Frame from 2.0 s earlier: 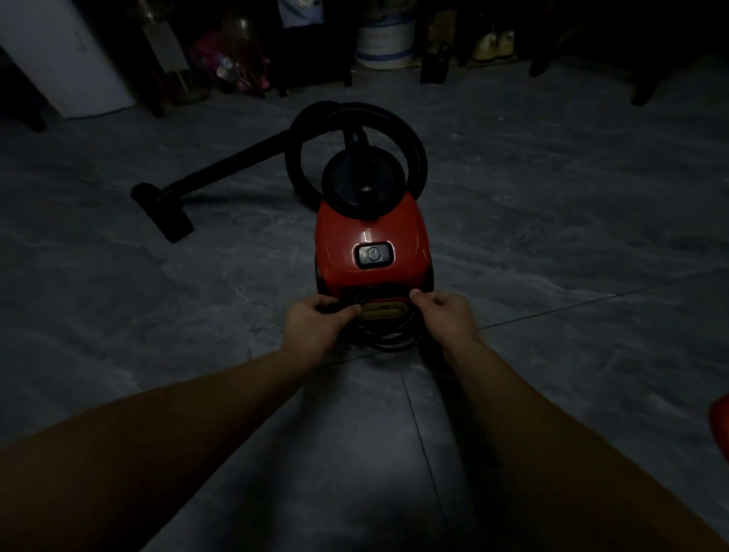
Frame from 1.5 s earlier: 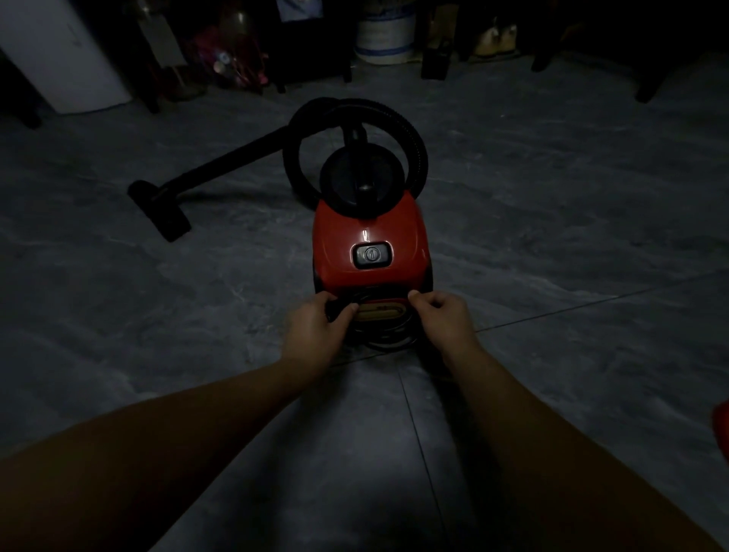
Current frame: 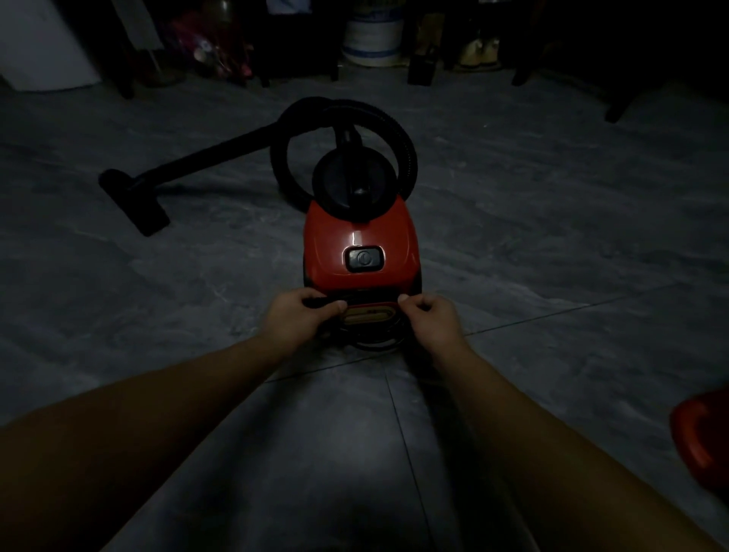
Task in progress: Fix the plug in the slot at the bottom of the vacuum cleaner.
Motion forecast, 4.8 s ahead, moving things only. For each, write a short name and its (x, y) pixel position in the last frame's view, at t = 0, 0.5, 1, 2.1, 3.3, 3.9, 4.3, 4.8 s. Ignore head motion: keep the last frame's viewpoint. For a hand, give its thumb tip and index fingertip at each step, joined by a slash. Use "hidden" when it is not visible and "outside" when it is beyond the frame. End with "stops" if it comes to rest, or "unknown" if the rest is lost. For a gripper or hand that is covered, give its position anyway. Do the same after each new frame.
left hand: (344, 305)/(333, 306) (344, 300)/(334, 305) (340, 296)/(335, 302) (351, 305)/(340, 302) (347, 294)/(337, 305) (353, 286)/(336, 308) (355, 288)/(335, 311) (348, 288)/(333, 304)
right hand: (398, 295)/(397, 309) (396, 296)/(394, 309) (397, 296)/(395, 309) (394, 295)/(395, 310) (385, 287)/(396, 309) (373, 283)/(392, 304) stops

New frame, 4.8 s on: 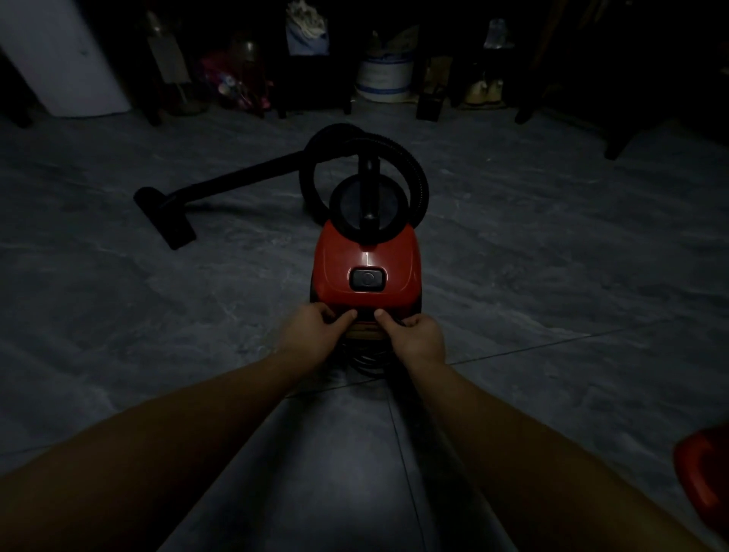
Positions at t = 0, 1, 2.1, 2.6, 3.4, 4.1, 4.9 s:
coiled black power cord with plug: (367, 345) (367, 353) (357, 364) (365, 338) (358, 297) (357, 312) (362, 331)
left hand: (355, 311)/(339, 326) (349, 330)/(340, 318) (324, 344)/(330, 335) (355, 356)/(361, 304) (331, 287)/(319, 292) (342, 328)/(341, 299) (343, 324)/(339, 314)
right hand: (377, 308)/(396, 327) (383, 328)/(398, 322) (368, 350)/(374, 363) (367, 321)/(372, 345) (376, 290)/(371, 282) (369, 303)/(357, 301) (379, 315)/(384, 307)

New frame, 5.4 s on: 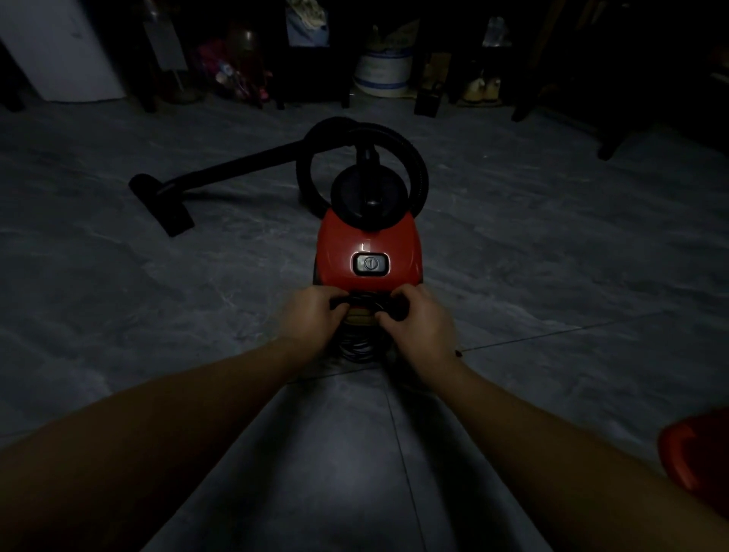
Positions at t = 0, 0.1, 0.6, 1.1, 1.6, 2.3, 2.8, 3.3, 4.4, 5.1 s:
coiled black power cord with plug: (363, 324) (364, 324) (366, 321) (370, 320) (374, 317) stops
left hand: (345, 303)/(350, 292) (347, 301)/(351, 291) (349, 303)/(350, 297) (354, 303)/(353, 298) (358, 298)/(359, 294) (365, 299)/(362, 296) (370, 294)/(363, 298) (375, 293)/(368, 299) (371, 305)/(377, 282) (358, 302)/(357, 288)
right hand: (380, 313)/(392, 299) (381, 312)/(390, 296) (386, 302)/(387, 295) (392, 306)/(399, 302) (397, 302)/(402, 295) (398, 301)/(402, 297) (406, 302)/(404, 308) (400, 297)/(407, 293) (384, 288)/(393, 305) (401, 297)/(409, 293)

